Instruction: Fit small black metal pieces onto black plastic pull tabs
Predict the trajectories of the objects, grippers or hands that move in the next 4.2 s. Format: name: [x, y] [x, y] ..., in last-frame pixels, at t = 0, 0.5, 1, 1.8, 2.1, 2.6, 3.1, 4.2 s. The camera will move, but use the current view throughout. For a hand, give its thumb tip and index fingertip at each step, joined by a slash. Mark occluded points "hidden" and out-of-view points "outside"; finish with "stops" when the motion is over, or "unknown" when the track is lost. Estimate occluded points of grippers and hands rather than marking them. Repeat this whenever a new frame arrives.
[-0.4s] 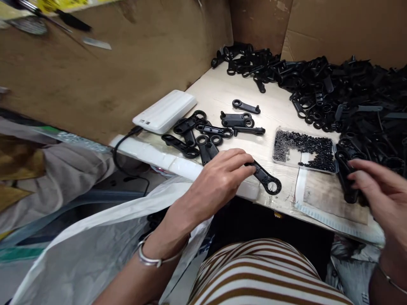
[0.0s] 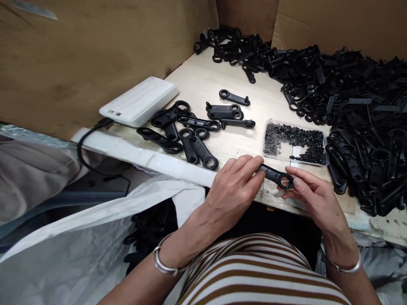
black plastic pull tab: [275, 175] [278, 176] [281, 176] [283, 181] [283, 182] [275, 177] [274, 176] [279, 176]
left hand: [256, 174]/[263, 178] [264, 176]/[266, 185] [268, 182]/[273, 192] [268, 182]/[272, 194] [267, 181]/[273, 193] [264, 178]/[265, 185] [264, 162]/[266, 171] [275, 169]/[284, 174]
right hand: [294, 180]/[284, 168] [294, 173]/[286, 167] [290, 177]/[290, 165] [292, 188]/[283, 176] [290, 188]/[282, 176] [295, 155]/[291, 162] [286, 150]/[284, 156] [307, 151]/[307, 159]

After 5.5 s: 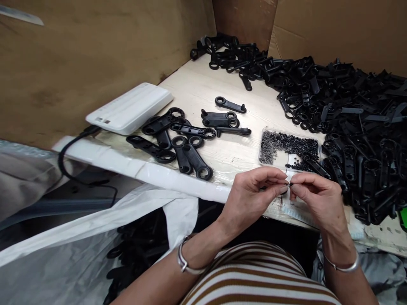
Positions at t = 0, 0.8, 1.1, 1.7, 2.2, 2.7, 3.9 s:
left hand: [287, 188]/[287, 181] [283, 186]/[291, 189] [280, 188]/[288, 195] [278, 189]/[284, 190] [263, 188]/[272, 186] [270, 191]/[277, 194] [268, 192]/[275, 201]
right hand: [289, 187]/[289, 184] [289, 192]/[286, 192] [288, 192]/[286, 192] [287, 189]/[284, 193] [291, 190]/[288, 193] [292, 193]/[288, 197] [284, 193]/[285, 205]

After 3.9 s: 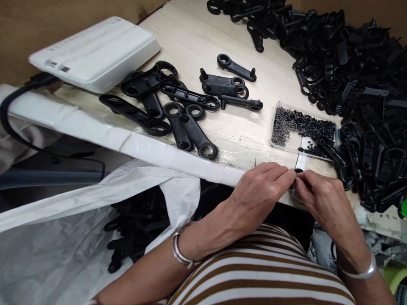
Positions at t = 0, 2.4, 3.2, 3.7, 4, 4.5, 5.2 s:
black plastic pull tab: [241, 103] [258, 117] [286, 170] stops
left hand: [284, 177]/[289, 187] [245, 115]/[247, 124] [288, 132]/[286, 144] [285, 134]/[282, 143] [285, 131]/[288, 139] [305, 134]/[312, 132] [330, 155]/[320, 145]
right hand: [297, 179]/[295, 190] [361, 164]/[354, 153] [304, 147]/[298, 151] [326, 137]/[324, 142] [343, 144]/[345, 140] [322, 147]/[317, 143] [313, 157]/[316, 153]

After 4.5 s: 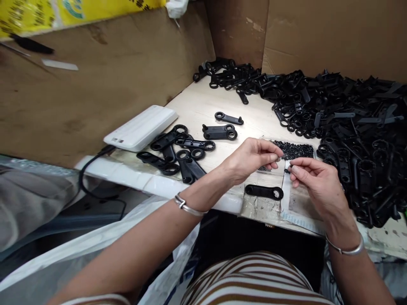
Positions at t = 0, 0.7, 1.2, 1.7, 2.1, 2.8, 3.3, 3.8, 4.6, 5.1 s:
black plastic pull tab: [264, 191] [264, 191] [264, 191] [265, 192] [265, 193] [278, 193] [278, 198] stops
left hand: [277, 158]/[282, 156] [291, 174]/[285, 166] [290, 179]/[286, 174] [289, 179]/[295, 178] [259, 192]/[270, 186] [262, 197]/[275, 196] [265, 203]/[272, 207] [266, 204]/[271, 210] [271, 208]/[271, 213] [272, 209]/[273, 212]
right hand: [290, 167]/[289, 164] [285, 176]/[288, 173] [289, 180]/[288, 178] [293, 182]/[297, 175] [290, 190]/[289, 192] [285, 199]/[281, 202] [290, 206]/[287, 212] [298, 202]/[296, 204] [285, 206]/[286, 216] [287, 203]/[287, 210]

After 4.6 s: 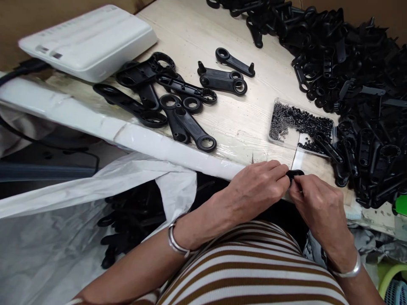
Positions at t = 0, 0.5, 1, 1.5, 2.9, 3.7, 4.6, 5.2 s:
black plastic pull tab: [291, 175] [291, 175] [292, 175] [291, 173] [317, 176] hidden hidden hidden
black plastic pull tab: [221, 75] [221, 75] [221, 75] [221, 75] [221, 75] [221, 75] [231, 78] [236, 125]
black plastic pull tab: [223, 84] [223, 84] [223, 84] [223, 84] [223, 84] [223, 84] [233, 87] [238, 141]
left hand: [282, 183]/[279, 187] [282, 184]/[281, 186] [283, 185]/[279, 190] [280, 180]/[288, 181] [297, 185]/[313, 181] unknown
right hand: [297, 182]/[295, 192] [299, 180]/[296, 187] [304, 182]/[299, 191] [298, 178]/[295, 190] [307, 180]/[305, 161] unknown

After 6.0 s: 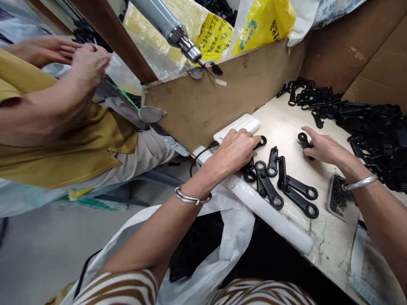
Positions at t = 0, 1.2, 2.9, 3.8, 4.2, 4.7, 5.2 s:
black plastic pull tab: [305, 141] [302, 181] stops
black plastic pull tab: [270, 190] [270, 190] [270, 190] [270, 190] [275, 189] [296, 185] [329, 233]
black plastic pull tab: [261, 180] [261, 180] [261, 180] [264, 181] [266, 182] [267, 191] [267, 191]
black plastic pull tab: [257, 142] [236, 136] [246, 161] [245, 163] [233, 154] [260, 167] [289, 193]
black plastic pull tab: [247, 172] [247, 172] [247, 170] [251, 171] [250, 160] [273, 172] [275, 177]
left hand: [252, 149]/[255, 147] [228, 137]/[239, 134] [234, 157]/[243, 164] [235, 162]/[239, 170] [233, 156]/[240, 158] [255, 168]/[263, 170] [282, 191]/[298, 186]

